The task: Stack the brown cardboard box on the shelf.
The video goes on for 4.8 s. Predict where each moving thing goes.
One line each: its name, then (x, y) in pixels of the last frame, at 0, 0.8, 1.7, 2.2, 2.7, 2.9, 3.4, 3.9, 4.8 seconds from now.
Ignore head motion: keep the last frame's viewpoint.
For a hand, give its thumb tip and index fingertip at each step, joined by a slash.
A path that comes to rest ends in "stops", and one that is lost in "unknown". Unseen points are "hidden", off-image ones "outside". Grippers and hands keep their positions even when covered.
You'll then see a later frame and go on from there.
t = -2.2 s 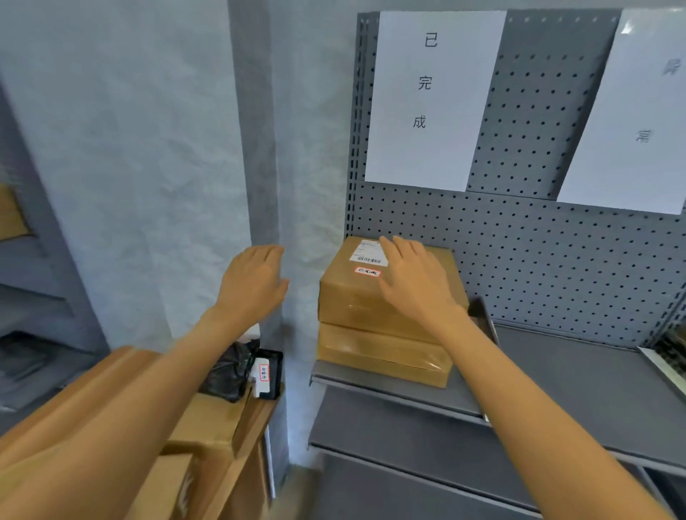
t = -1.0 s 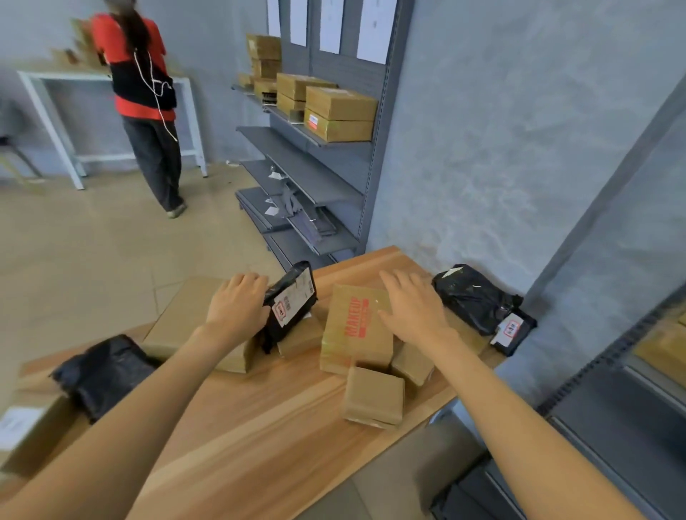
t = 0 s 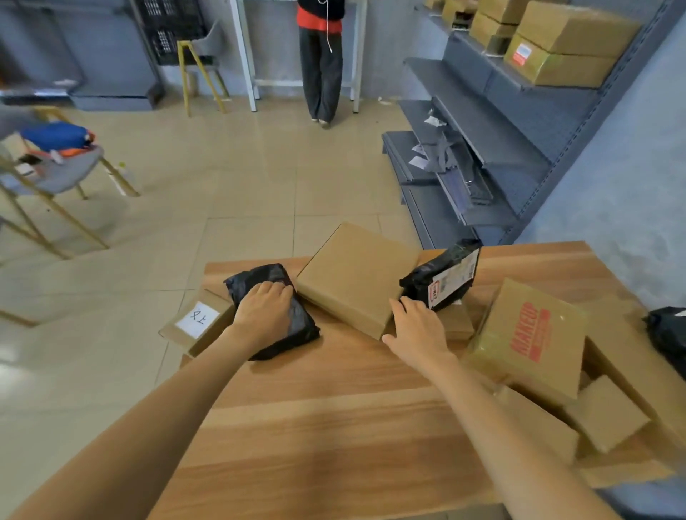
large flat brown cardboard box: (359, 277) (355, 273) (344, 249) (344, 221) (348, 239) (340, 231) (334, 236) (332, 272) (355, 160)
left hand: (291, 307)/(292, 289) (300, 298)/(300, 270) (300, 262)/(291, 246) (292, 212)/(282, 162) (307, 233)/(308, 171) (287, 207)/(291, 163) (261, 217)/(279, 186) (312, 230)/(324, 168) (275, 147)/(289, 163)
right hand: (381, 329)/(393, 293) (371, 333)/(404, 312) (373, 288)/(390, 277) (412, 208)/(410, 241) (418, 191)/(420, 209) (404, 212)/(442, 200) (403, 226)/(420, 221) (348, 229)/(379, 176) (386, 203)/(440, 189)

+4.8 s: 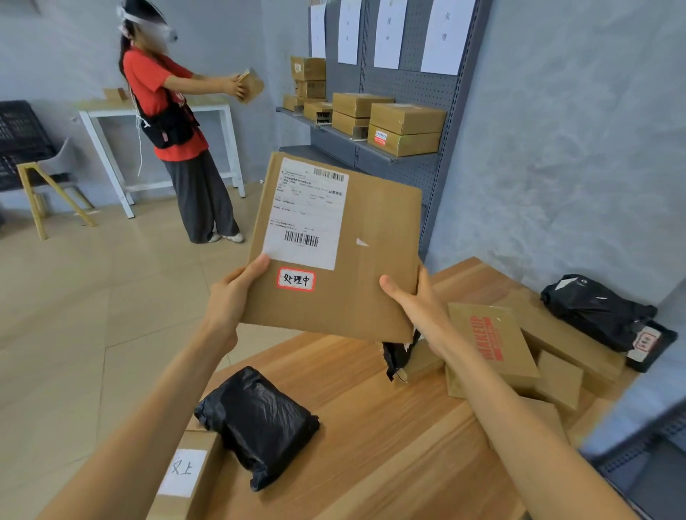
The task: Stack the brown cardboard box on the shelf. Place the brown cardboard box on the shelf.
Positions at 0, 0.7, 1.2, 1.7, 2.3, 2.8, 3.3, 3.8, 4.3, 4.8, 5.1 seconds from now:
large flat brown cardboard box: (333, 249) (547, 229) outside hidden hidden hidden hidden hidden hidden hidden hidden
left hand: (268, 257)/(274, 266) (450, 232)/(461, 247) outside unknown
right hand: (378, 277)/(404, 253) (596, 270)/(605, 263) outside unknown

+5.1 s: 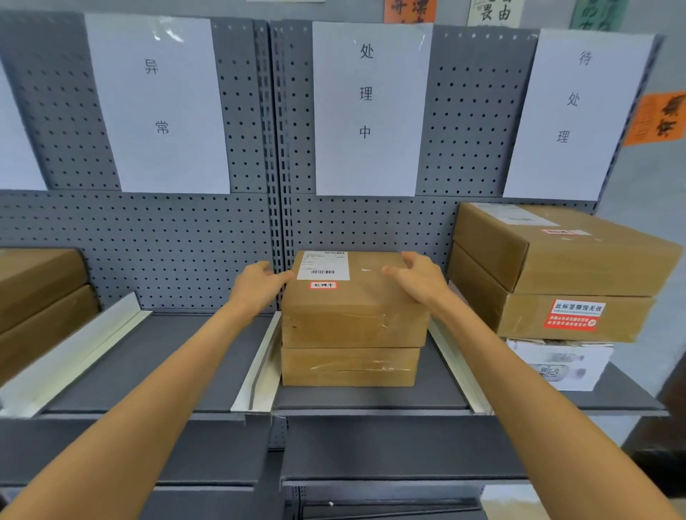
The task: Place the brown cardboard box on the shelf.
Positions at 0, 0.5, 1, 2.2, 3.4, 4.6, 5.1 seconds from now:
large flat brown cardboard box: (354, 297) (363, 314) (363, 314) hidden hidden hidden hidden
left hand: (292, 269)/(273, 263) (113, 338)/(102, 298) unknown
right hand: (383, 266)/(402, 250) (247, 309)/(255, 259) outside outside outside outside outside

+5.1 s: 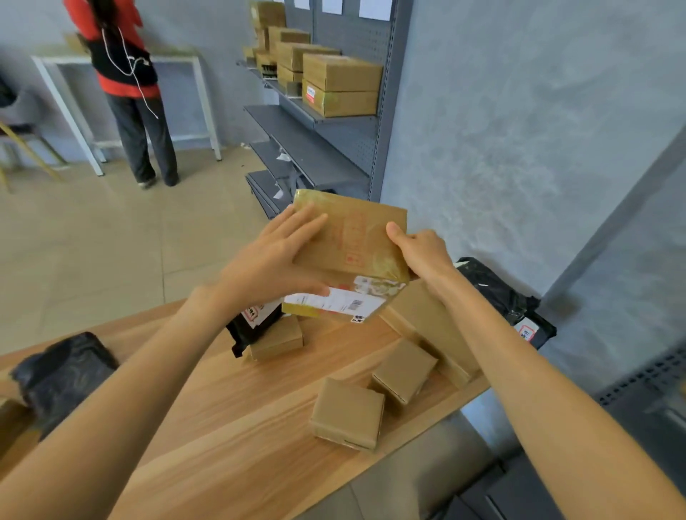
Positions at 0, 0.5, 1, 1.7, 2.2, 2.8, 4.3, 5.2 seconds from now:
cardboard box with red MAKEUP print: (345, 255) (330, 285) (299, 299) (330, 208) (343, 195) (585, 120) hidden hidden
left hand: (331, 290)/(325, 212) (322, 267)/(320, 221) (326, 262)/(340, 223) (282, 228)/(268, 205) (287, 210)/(291, 204) (502, 104)/(502, 114) unknown
right hand: (388, 221)/(396, 256) (372, 229)/(389, 211) (327, 284)/(343, 228) (375, 208)/(376, 233) (400, 198)/(395, 199) outside unknown

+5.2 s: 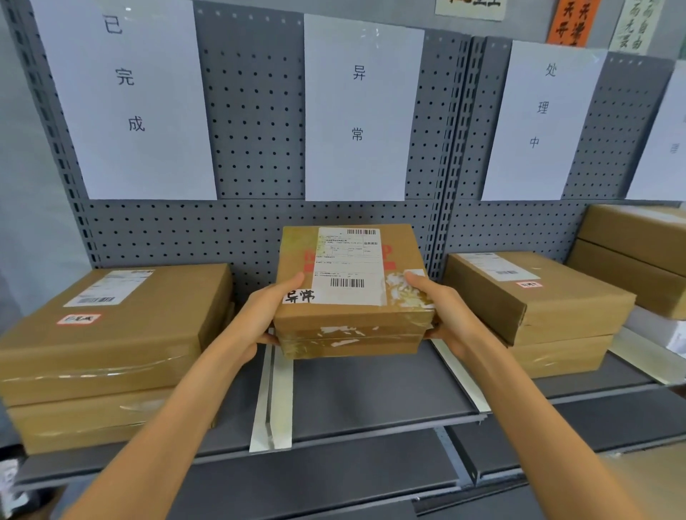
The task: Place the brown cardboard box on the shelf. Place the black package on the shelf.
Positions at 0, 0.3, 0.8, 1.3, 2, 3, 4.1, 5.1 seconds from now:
cardboard box with red MAKEUP print: (352, 289) (344, 297) (343, 301) (354, 314) (337, 304) (339, 335) (323, 326) (323, 326)
left hand: (302, 273)/(305, 285) (304, 278)/(308, 293) (300, 259)/(261, 257) (330, 276)/(323, 285) (316, 281)/(299, 294) (321, 313)/(309, 320) (278, 310)/(261, 280) unknown
right hand: (404, 275)/(392, 288) (396, 276)/(386, 289) (397, 267)/(387, 284) (407, 262)/(398, 277) (370, 281)/(370, 284) (364, 304)/(364, 315) (341, 293)/(347, 263) outside

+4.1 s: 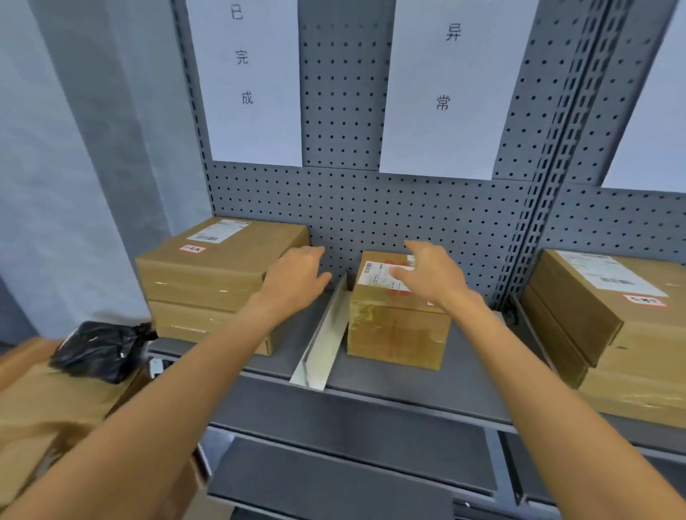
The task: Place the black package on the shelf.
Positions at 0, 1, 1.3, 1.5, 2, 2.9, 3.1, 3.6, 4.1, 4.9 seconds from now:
left hand: (329, 269)/(321, 241) outside outside outside outside outside outside outside outside outside
right hand: (392, 266)/(407, 239) outside outside outside outside outside outside outside outside outside

